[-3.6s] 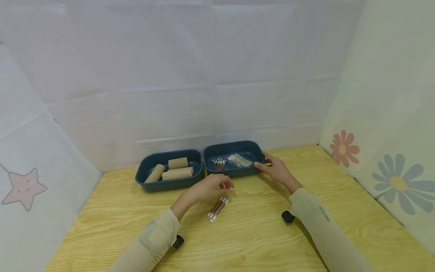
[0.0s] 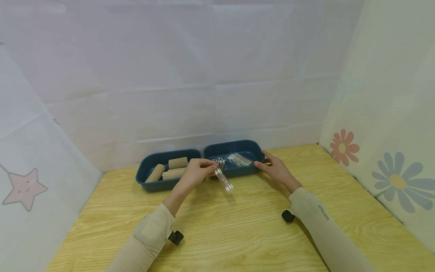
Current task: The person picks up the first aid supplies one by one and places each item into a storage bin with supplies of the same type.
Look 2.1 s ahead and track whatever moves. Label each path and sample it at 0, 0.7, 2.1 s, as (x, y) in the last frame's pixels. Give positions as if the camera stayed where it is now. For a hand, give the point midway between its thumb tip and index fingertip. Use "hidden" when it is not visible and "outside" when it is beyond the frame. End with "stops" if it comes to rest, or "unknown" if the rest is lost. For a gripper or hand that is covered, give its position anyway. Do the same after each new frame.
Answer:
bunch of brown cotton swabs: (223, 179) (221, 168) (220, 164)
left hand: (212, 166) (204, 159) (203, 158)

